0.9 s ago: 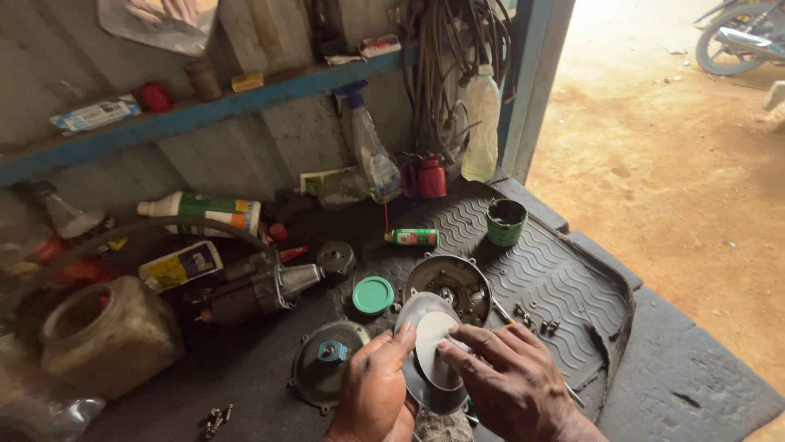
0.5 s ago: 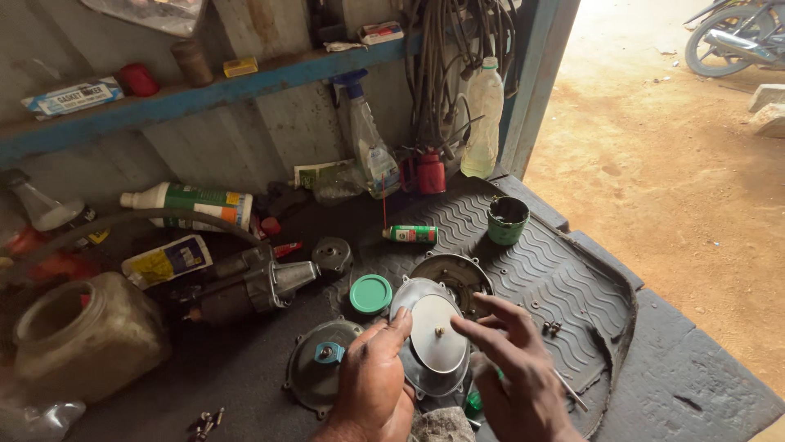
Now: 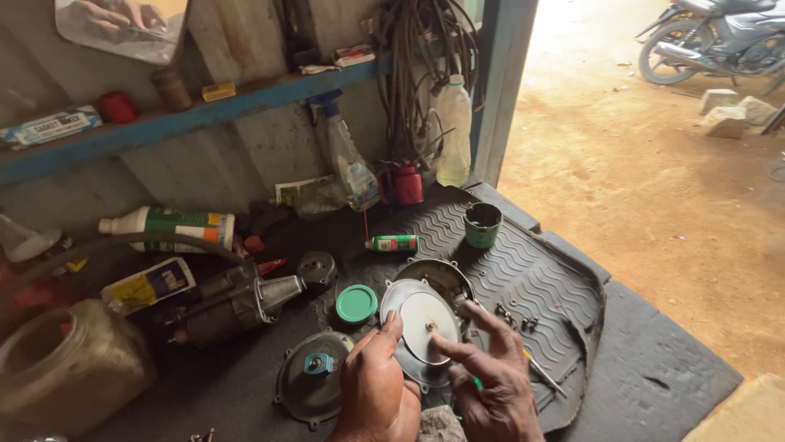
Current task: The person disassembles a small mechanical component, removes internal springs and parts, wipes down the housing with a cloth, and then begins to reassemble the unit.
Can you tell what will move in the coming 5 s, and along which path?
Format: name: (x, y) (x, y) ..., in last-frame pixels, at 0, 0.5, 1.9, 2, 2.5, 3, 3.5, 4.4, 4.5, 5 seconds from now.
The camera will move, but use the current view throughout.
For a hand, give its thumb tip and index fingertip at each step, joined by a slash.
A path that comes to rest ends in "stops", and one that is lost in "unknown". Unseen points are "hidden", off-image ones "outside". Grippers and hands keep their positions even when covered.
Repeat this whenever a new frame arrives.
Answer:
black rubber diaphragm with metal center disc: (422, 331) (439, 355) (453, 417) (517, 384) (566, 381) (567, 378) (571, 382) (563, 335) (544, 291) (428, 283)
round metal housing: (433, 292) (433, 292) (433, 292) (433, 292) (436, 298) (442, 312) (436, 308) (440, 310) stops
left hand: (389, 312)/(418, 309) (405, 336)/(435, 332) (399, 376)/(417, 365) (413, 385)/(411, 349) (448, 373)/(439, 344) (444, 352)/(431, 305) (431, 342)/(418, 289) (441, 357)/(424, 303) (441, 358)/(425, 304) (438, 357)/(430, 300)
right hand: (457, 374)/(436, 335) (479, 395)/(459, 349) (515, 413)/(511, 389) (554, 407)/(550, 382) (600, 407)/(593, 384) (598, 404)/(591, 380) (599, 409)/(592, 385) (600, 358)/(598, 335) (565, 315)/(561, 296) (447, 277)/(444, 265)

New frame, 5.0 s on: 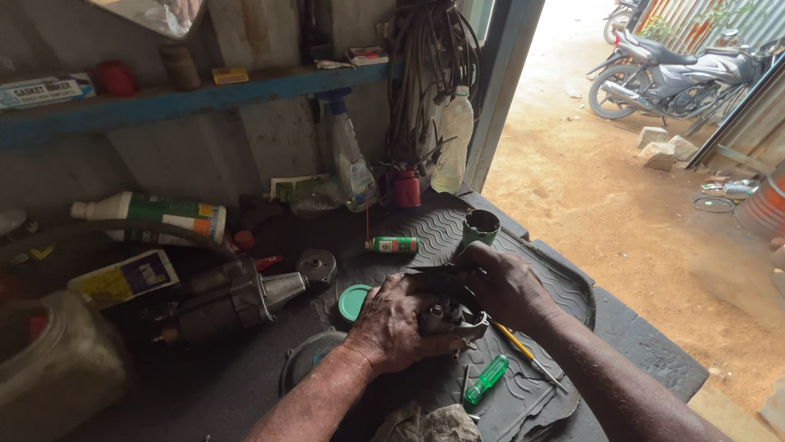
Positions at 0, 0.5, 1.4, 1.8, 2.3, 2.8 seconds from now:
black rubber diaphragm with metal center disc: (444, 282) (440, 287) (437, 288) (436, 290) (446, 296) (450, 321)
round metal housing: (446, 316) (442, 315) (444, 315) (439, 315) (440, 315) (445, 346)
left hand: (460, 352)/(446, 298) (463, 350)/(429, 312) (465, 347)/(425, 303) (465, 344)/(417, 278) (460, 342)/(390, 270) (469, 388)/(400, 302)
right hand: (464, 276)/(459, 265) (460, 290)/(461, 283) (451, 288)/(451, 279) (453, 296)/(458, 293) (477, 335)/(466, 319) (495, 352)/(483, 334)

